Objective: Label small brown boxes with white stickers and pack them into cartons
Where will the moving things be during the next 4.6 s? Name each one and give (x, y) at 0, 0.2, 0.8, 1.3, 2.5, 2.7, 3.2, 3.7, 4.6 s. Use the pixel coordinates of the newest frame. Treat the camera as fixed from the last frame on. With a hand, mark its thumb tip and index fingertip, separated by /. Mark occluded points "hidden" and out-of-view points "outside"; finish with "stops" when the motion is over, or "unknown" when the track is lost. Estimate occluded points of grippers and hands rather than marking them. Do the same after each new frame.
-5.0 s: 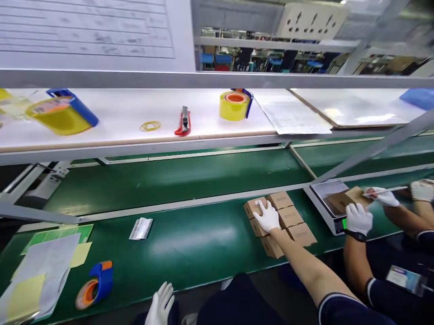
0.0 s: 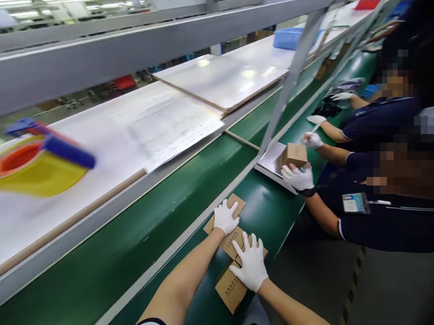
small brown box: (217, 224) (188, 265) (153, 324) (157, 319) stops
small brown box: (235, 204) (211, 238) (184, 279) stops
small brown box: (233, 242) (203, 291) outside outside stops
small brown box: (231, 288) outside outside outside stops
small brown box: (252, 255) (226, 307) outside outside stops
left hand: (239, 218)/(237, 203) (214, 257)/(213, 237) outside outside unknown
right hand: (233, 266)/(233, 242) (207, 318)/(208, 287) outside outside unknown

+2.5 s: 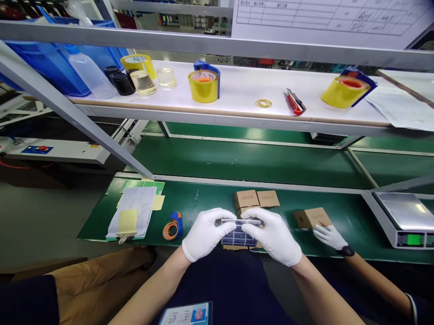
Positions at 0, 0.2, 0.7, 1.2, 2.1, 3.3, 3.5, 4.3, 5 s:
sheet of white stickers: (239, 234) (239, 237) (235, 233) (233, 228) (232, 232) (192, 221) (192, 223) (207, 216) (212, 215)
left hand: (235, 223)/(237, 223) (236, 224)/(238, 226) (233, 217)/(232, 218) (233, 212)/(233, 214) (239, 223)/(242, 222) (191, 215)/(190, 211) (191, 215)/(190, 211) (209, 206)/(207, 204) (213, 202)/(213, 202)
right hand: (244, 224)/(242, 221) (245, 225)/(245, 228) (247, 217)/(247, 215) (256, 214)/(250, 213) (240, 219)/(244, 201) (241, 230)/(237, 215) (239, 230)/(236, 214) (259, 199)/(257, 193) (251, 190)/(247, 186)

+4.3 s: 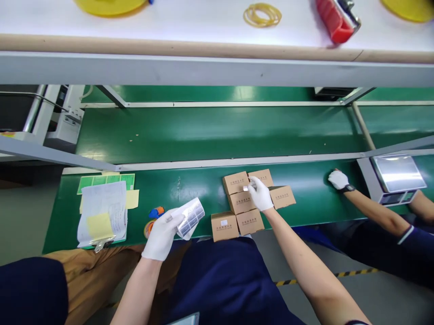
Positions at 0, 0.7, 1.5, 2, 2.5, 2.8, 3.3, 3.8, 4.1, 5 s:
sheet of white stickers: (189, 217) (196, 209) (195, 215) (194, 217) (199, 222) (222, 236) (224, 258) (226, 262) (227, 265) (228, 254)
left hand: (185, 215)/(185, 208) (192, 206)/(194, 201) (190, 213)/(191, 206) (189, 215)/(191, 208) (195, 222)/(197, 215) (216, 237)/(217, 222) (226, 256)/(228, 252) (221, 253)/(221, 251) (223, 249)/(223, 249) (226, 253)/(228, 240)
right hand: (251, 186)/(248, 178) (240, 174)/(236, 169) (248, 193)/(249, 197) (246, 194)/(245, 197) (255, 198)/(258, 200) (235, 233)/(231, 220) (236, 254)/(233, 252) (242, 249)/(239, 243) (247, 257)/(239, 251) (250, 241)/(255, 223)

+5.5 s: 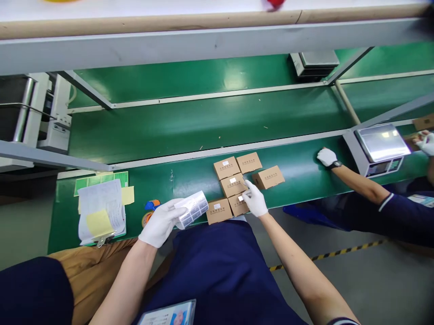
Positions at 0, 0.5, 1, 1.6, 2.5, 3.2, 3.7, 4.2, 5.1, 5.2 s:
sheet of white stickers: (193, 209) (193, 208) (196, 207) (213, 187) (214, 184) (219, 190) (218, 192) (216, 192) (229, 207) (228, 212)
small brown box: (269, 178) (269, 178) (269, 178) (269, 178) (269, 178) (253, 178) stops
left hand: (188, 208)/(190, 199) (188, 206)/(191, 199) (190, 204)/(194, 199) (209, 184)/(211, 183) (209, 180)/(212, 180) (215, 187)/(217, 186) (213, 190)/(215, 187) (212, 190)/(214, 187) (224, 204)/(224, 191) (224, 208)/(226, 201)
right hand: (246, 195)/(244, 181) (246, 195)/(243, 182) (251, 190)/(260, 176) (252, 154)/(248, 147) (252, 153)/(256, 139) (255, 174)/(267, 161) (258, 169)/(258, 173) (255, 171)/(254, 175) (237, 204)/(233, 203) (236, 208)/(233, 206)

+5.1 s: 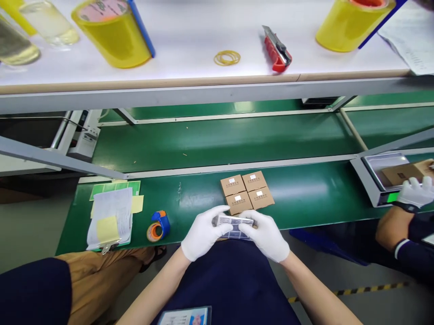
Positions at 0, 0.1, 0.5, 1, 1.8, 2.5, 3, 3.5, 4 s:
sheet of white stickers: (235, 227) (233, 231) (242, 241) (298, 224) (338, 221) (264, 204) (237, 205) (220, 208) (217, 209)
small brown box: hidden hidden hidden (341, 186) (341, 186) (296, 203) (266, 216) stops
left hand: (230, 224)/(231, 210) (230, 227)/(232, 221) (240, 229)/(241, 231) (291, 212)/(287, 215) (333, 215)/(322, 210) (262, 203)/(254, 196) (234, 204)/(228, 196) (217, 208)/(212, 199) (213, 209)/(209, 200)
right hand: (242, 224)/(239, 223) (241, 228)/(238, 227) (249, 228)/(252, 233) (317, 216)/(313, 212) (343, 213)/(362, 197) (301, 197)/(313, 179) (280, 206)/(291, 192) (275, 207)/(274, 192) (273, 209)/(269, 191)

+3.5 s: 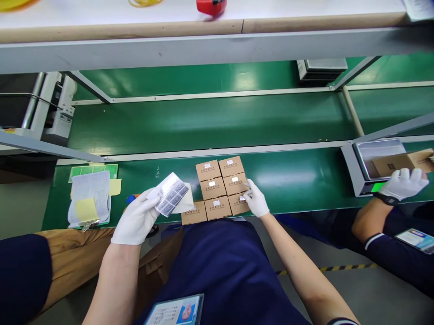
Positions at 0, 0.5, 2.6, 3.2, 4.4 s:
sheet of white stickers: (170, 195) (168, 196) (244, 185) (242, 177) (237, 179)
left hand: (163, 195)/(165, 185) (160, 196)/(162, 186) (244, 185)/(234, 180) (242, 175)/(236, 173) (233, 179)/(228, 176)
right hand: (246, 195)/(248, 179) (244, 196)/(243, 179) (282, 178)/(296, 160) (280, 169)/(276, 162) (282, 174)/(293, 162)

